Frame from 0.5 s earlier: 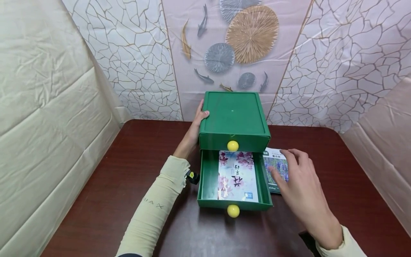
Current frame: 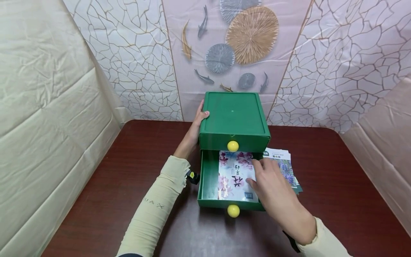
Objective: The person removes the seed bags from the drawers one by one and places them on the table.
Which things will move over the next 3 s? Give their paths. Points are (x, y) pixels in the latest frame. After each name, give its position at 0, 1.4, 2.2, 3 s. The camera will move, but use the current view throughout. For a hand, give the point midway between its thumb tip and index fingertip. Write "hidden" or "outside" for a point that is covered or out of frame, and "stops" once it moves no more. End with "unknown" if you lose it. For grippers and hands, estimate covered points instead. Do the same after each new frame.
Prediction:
white seed bag with pink blossoms: (237, 176) (221, 175) stops
right hand: (255, 172) (235, 166) (238, 162) (237, 167)

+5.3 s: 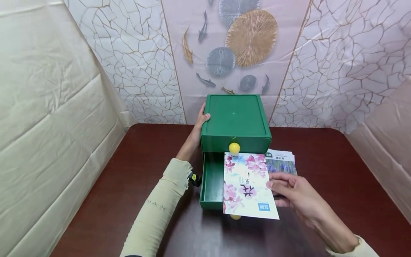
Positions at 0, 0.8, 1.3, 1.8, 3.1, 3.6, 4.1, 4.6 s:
white seed bag with pink blossoms: (249, 185) (265, 189) (287, 187) (306, 184) (285, 169) (285, 171) stops
right hand: (269, 181) (285, 183) (307, 184) (323, 179) (303, 167) (304, 169) stops

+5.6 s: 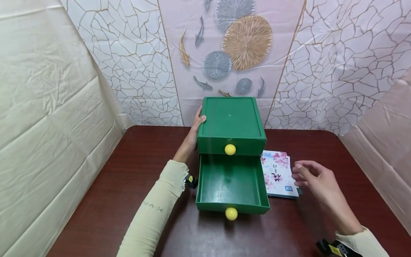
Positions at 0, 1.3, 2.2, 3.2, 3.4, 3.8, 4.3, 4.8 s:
green drawer with yellow knob: (232, 186) (232, 186) (232, 186) (231, 179) (231, 177) (231, 174) (231, 171) (230, 168)
right hand: (297, 164) (249, 216) (231, 214) (231, 201) (231, 197) (231, 189) (231, 183) (230, 177)

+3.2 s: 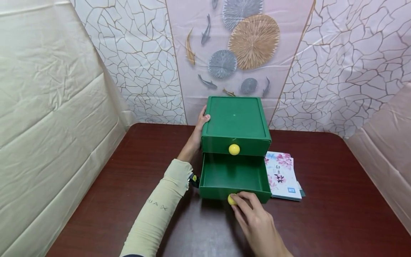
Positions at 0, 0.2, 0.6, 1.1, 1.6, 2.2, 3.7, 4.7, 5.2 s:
green drawer with yellow knob: (234, 179) (234, 177) (234, 174) (235, 171) (233, 168) (233, 163) (233, 159) stops
right hand: (235, 201) (235, 197) (235, 190) (235, 183) (234, 177) (235, 169) (239, 171) (234, 177) (233, 176)

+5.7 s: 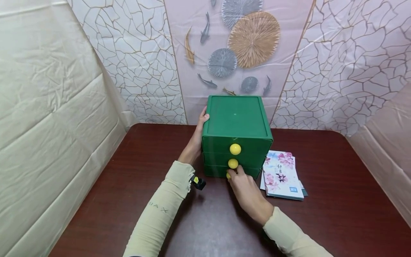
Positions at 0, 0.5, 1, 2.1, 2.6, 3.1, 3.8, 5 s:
green drawer with yellow knob: (232, 171) (232, 172) (232, 175) (232, 182) (232, 183) (232, 185) (232, 189) (233, 196)
right hand: (232, 176) (233, 176) (234, 181) (235, 195) (235, 194) (236, 198) (236, 209) (234, 227)

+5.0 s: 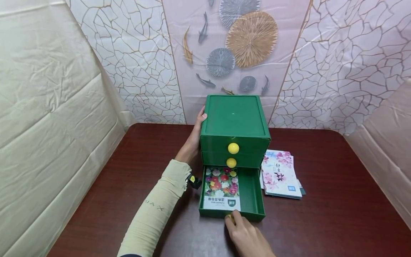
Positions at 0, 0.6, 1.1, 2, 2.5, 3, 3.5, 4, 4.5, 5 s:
right hand: (232, 225) (229, 222) (236, 206) (242, 184) (241, 190) (239, 187) (240, 182) (237, 182) stops

